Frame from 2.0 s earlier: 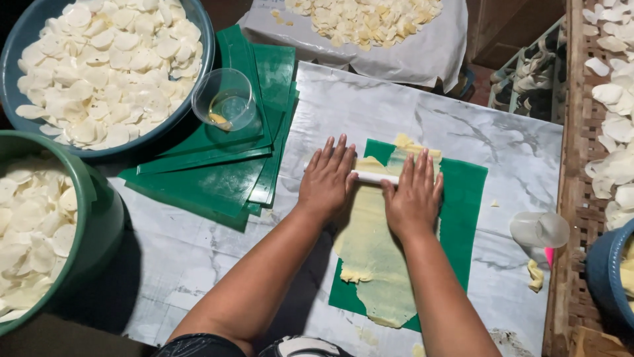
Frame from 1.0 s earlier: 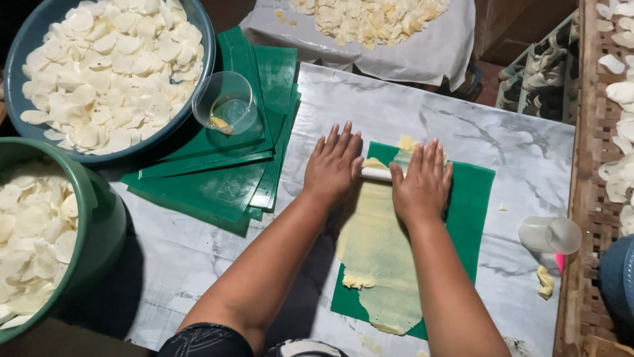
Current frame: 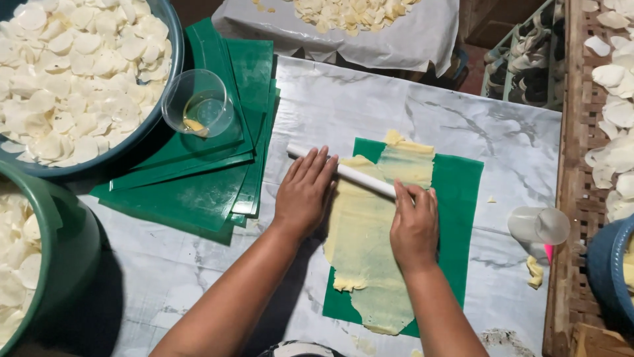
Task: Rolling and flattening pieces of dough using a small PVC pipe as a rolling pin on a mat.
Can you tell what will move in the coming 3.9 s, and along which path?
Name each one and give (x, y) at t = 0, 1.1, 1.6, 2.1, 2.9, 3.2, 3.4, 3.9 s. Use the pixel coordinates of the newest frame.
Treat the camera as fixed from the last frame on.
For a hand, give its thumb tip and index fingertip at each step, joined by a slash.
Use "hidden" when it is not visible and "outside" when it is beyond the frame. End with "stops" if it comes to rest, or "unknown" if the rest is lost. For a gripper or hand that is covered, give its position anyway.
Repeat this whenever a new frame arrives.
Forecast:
white PVC pipe: (355, 176) (358, 208) (370, 172) (365, 172) (366, 233) (357, 270) (353, 282) (355, 292)
left hand: (334, 183)/(336, 157) (335, 210)/(342, 195) (349, 133)/(343, 109) (342, 135)/(327, 107) (344, 194)/(336, 159) (329, 260)/(324, 226) (319, 278)/(325, 261) (325, 287)/(322, 253)
right hand: (397, 201)/(396, 182) (393, 224)/(399, 208) (397, 146)/(420, 122) (385, 153)/(411, 123) (393, 206)/(413, 179) (381, 276)/(396, 246) (387, 297)/(386, 281) (374, 310)/(399, 277)

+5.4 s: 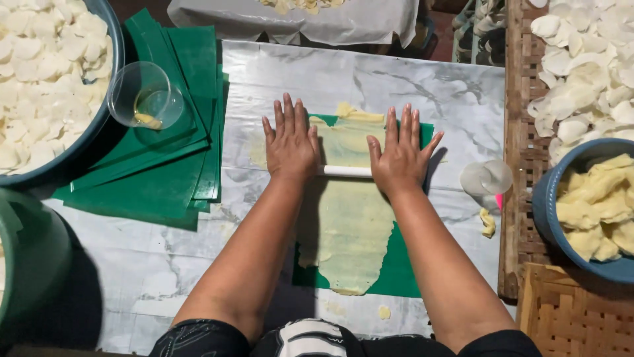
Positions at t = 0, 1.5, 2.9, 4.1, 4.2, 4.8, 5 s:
white PVC pipe: (348, 172) (343, 123) (343, 134) (379, 199) (380, 190) (378, 196) (378, 207)
left hand: (315, 127)/(299, 102) (311, 80)/(297, 55) (357, 140)/(353, 131) (382, 191)/(374, 163) (383, 176)/(375, 148) (374, 187)/(362, 159) (371, 202)/(361, 171)
right hand: (368, 139)/(391, 109) (361, 94)/(376, 66) (392, 193)/(410, 198) (407, 192)/(421, 165) (406, 175)/(425, 150) (401, 191)/(419, 167) (399, 221)/(411, 207)

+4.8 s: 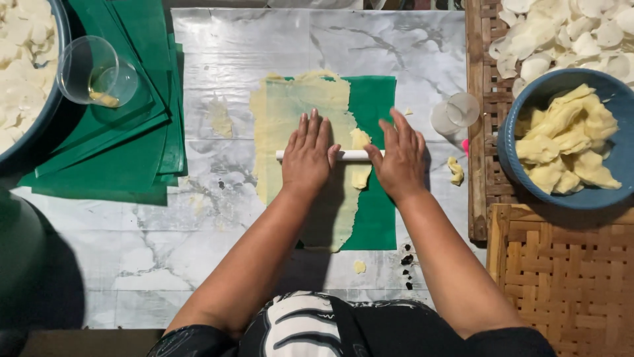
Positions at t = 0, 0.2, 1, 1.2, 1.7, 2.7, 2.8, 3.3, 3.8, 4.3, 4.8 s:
white PVC pipe: (344, 156) (345, 167) (347, 178) (348, 156) (348, 196) (349, 163) (351, 155) (345, 123) (344, 112) (344, 136) (350, 108)
left hand: (339, 147)/(325, 120) (337, 162)/(324, 132) (332, 169)/(323, 140) (328, 123)/(314, 92) (319, 208)/(320, 178) (333, 162)/(334, 133) (336, 149)/(333, 119) (327, 104)/(319, 78) (319, 84)/(309, 52) (323, 133)/(313, 105) (337, 113)/(335, 102)
right hand: (364, 147)/(382, 121) (368, 178)/(378, 164) (367, 174)/(388, 145) (365, 124)/(393, 92) (373, 211)/(387, 181) (367, 175)/(368, 157) (371, 165)/(372, 149) (362, 117)/(378, 87) (361, 87)/(378, 62) (357, 144)/(383, 108) (373, 71)/(387, 89)

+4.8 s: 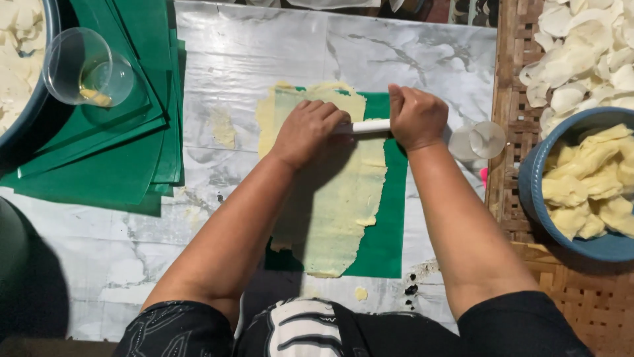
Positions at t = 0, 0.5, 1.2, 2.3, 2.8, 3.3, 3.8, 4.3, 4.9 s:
white PVC pipe: (362, 127) (360, 164) (356, 211) (358, 249) (344, 242) (362, 218) (376, 183) (379, 198) (383, 188)
thick yellow dough lump: hidden hidden hidden (558, 189) (403, 201) (392, 199) stops
left hand: (348, 132)/(347, 121) (346, 136)/(324, 103) (332, 186)/(323, 150) (311, 252)/(324, 237) (297, 248)/(309, 233) (322, 218)/(324, 206) (342, 182)/(357, 161) (358, 184)/(360, 152) (357, 170)/(356, 132)
right hand: (390, 88)/(403, 108) (380, 148)/(404, 115) (381, 195)/(396, 164) (559, 199)/(569, 184) (409, 212)/(424, 196) (413, 199)/(423, 210) (413, 168)/(416, 179) (416, 186)/(420, 197) (418, 176)/(421, 192)

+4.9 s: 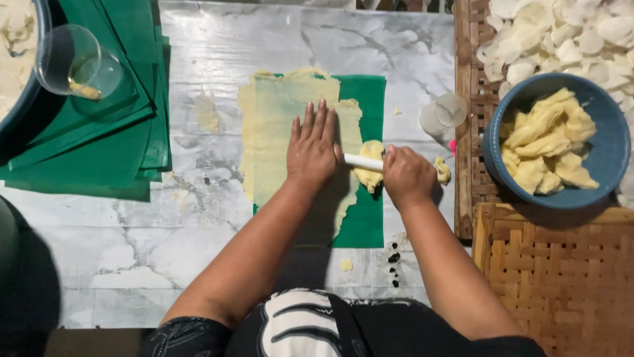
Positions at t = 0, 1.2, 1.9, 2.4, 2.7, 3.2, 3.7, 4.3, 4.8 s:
white PVC pipe: (361, 162) (356, 174) (352, 177) (362, 169) (357, 161) (354, 163) (355, 175) (352, 203) (346, 166)
left hand: (336, 145)/(332, 110) (330, 153)/(325, 115) (327, 153)/(320, 122) (336, 152)/(331, 112) (331, 131)/(325, 93) (330, 140)/(322, 107) (335, 131)/(321, 98) (327, 197)/(315, 168) (314, 115)/(299, 89)
right hand: (392, 147)/(396, 164) (388, 162)/(398, 134) (371, 171)/(392, 140) (390, 167)/(393, 151) (379, 148)/(393, 122) (374, 154)/(392, 128) (379, 141)/(391, 117) (373, 204)/(392, 174) (368, 128)/(382, 98)

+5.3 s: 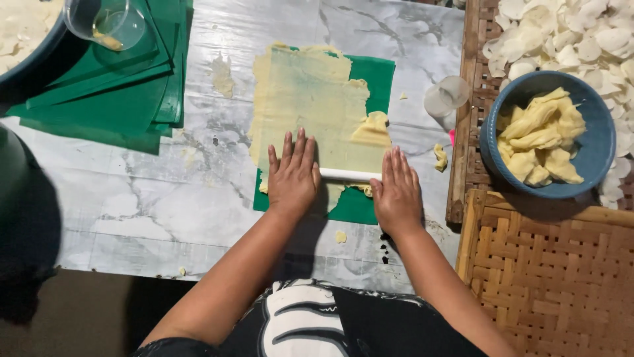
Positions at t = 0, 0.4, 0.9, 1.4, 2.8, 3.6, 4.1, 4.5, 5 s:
white PVC pipe: (346, 175) (348, 179) (353, 165) (355, 138) (347, 173) (347, 171) (351, 125) (342, 155) (346, 172)
left hand: (316, 167)/(311, 138) (322, 169)/(321, 146) (333, 132)/(320, 104) (337, 110)/(326, 86) (317, 151)/(309, 120) (319, 172)/(313, 151) (327, 87)/(314, 60) (318, 157)/(310, 129) (319, 142)/(309, 112)
right hand: (370, 181)/(387, 154) (390, 193)/(379, 175) (373, 151)/(390, 120) (372, 120)/(389, 90) (375, 160)/(390, 133) (377, 192)/(387, 167) (372, 96)/(394, 65) (364, 166)/(378, 139) (377, 153)/(387, 124)

